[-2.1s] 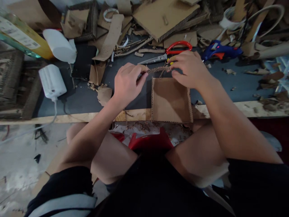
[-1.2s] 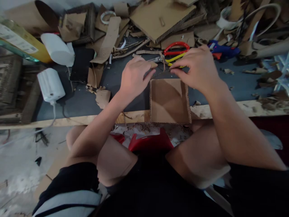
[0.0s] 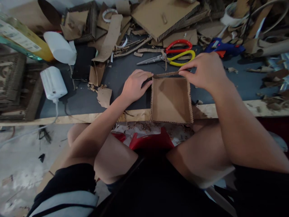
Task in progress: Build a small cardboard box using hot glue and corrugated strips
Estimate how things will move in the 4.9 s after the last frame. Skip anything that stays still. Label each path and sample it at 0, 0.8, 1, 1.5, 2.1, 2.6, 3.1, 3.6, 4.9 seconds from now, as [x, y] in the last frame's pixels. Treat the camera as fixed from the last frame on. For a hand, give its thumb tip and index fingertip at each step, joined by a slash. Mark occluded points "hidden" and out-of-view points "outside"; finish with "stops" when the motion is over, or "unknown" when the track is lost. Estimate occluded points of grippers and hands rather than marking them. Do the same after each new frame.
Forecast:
shallow square cardboard box: [171, 100] [171, 100] [171, 100] [171, 100] [171, 100] [171, 100] [171, 100] [168, 96] [164, 68]
left hand: [151, 81]/[154, 78] [152, 81]/[154, 78] [152, 81]/[154, 78] [152, 81]/[155, 79] [152, 81]/[154, 79] [152, 80]/[155, 78] [153, 80]/[155, 74] [147, 79]/[145, 78] [128, 71]/[148, 57]
right hand: [180, 71]/[177, 70] [182, 72]/[180, 72] [183, 72]/[181, 72] [188, 74]/[183, 74] [187, 75]/[183, 75] [188, 74]/[185, 74] [189, 72]/[190, 72] [184, 83]/[189, 89] [174, 76]/[180, 64]

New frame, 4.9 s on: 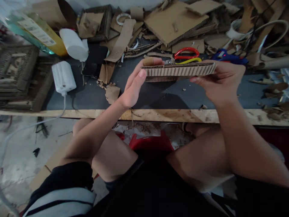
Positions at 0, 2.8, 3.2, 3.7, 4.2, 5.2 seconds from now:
shallow square cardboard box: [177, 71] [159, 101] [159, 101] [161, 101] [165, 100] [166, 100]
blue hot glue gun: [226, 57] [226, 57] [236, 48] [209, 53] [188, 62] [189, 62]
left hand: [140, 72]/[160, 61] [147, 73]/[147, 80] [154, 86]/[157, 80] [163, 104]/[161, 87] [168, 102]/[161, 88] [167, 100]/[160, 86]
right hand: [184, 80]/[190, 69] [222, 69]/[242, 48] [225, 67]/[250, 47] [199, 65]/[207, 53] [186, 71]/[197, 69] [194, 71]/[201, 69]

